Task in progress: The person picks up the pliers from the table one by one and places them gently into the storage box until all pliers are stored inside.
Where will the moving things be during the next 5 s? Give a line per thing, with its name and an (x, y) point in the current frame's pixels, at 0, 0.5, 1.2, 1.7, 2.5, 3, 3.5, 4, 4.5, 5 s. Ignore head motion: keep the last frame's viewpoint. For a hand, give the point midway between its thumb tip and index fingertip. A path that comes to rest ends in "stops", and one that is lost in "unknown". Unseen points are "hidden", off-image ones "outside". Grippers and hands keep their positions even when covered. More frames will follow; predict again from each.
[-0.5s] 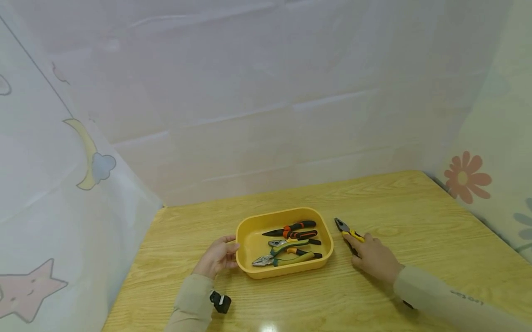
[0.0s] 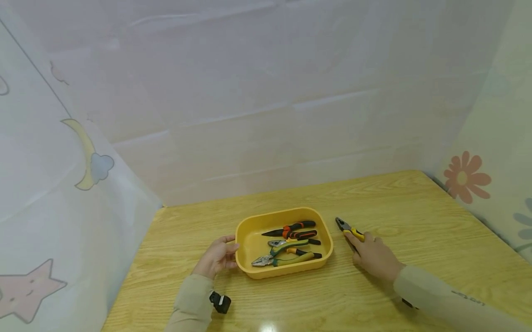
yellow and black pliers: (351, 234) (351, 234) (352, 234) (352, 234) (351, 233) (351, 226) (347, 220) (337, 218) (325, 221) (318, 223)
right hand: (357, 244) (357, 250) (360, 246) (360, 247) (357, 244) (358, 237) (355, 233) (346, 232) (334, 234) (328, 236)

